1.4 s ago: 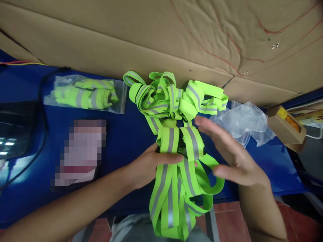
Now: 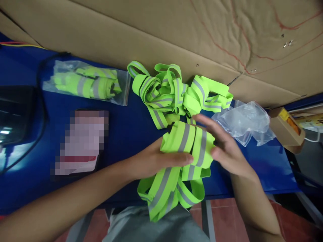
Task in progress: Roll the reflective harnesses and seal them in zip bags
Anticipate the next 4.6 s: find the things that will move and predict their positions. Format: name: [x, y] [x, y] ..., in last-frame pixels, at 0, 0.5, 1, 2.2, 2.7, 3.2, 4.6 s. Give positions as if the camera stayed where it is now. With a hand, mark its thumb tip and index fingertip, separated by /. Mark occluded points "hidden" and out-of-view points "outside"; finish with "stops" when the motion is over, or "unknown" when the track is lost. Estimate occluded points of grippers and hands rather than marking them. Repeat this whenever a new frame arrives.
neon green reflective harness: [179, 161] [176, 163] [169, 151] [148, 121] [166, 133] [169, 129] [174, 152]
left hand: [199, 156]/[198, 145] [197, 154]/[199, 149] [192, 139]/[190, 131] [135, 80]/[163, 108] [149, 92]/[171, 97] [153, 92]/[162, 90] [193, 157]/[189, 138]
right hand: [209, 154]/[196, 121] [194, 146]/[198, 122] [190, 134]/[184, 120] [160, 185]/[164, 154] [239, 201]/[225, 168] [227, 161]/[223, 163] [177, 144]/[171, 123]

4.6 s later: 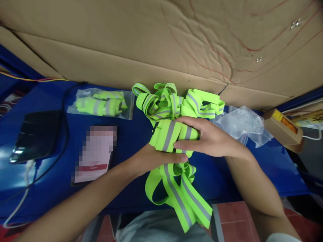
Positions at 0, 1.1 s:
left hand: [189, 158]/[186, 143] [187, 155]/[192, 158]
right hand: [174, 147]/[168, 131] [187, 136]/[178, 116]

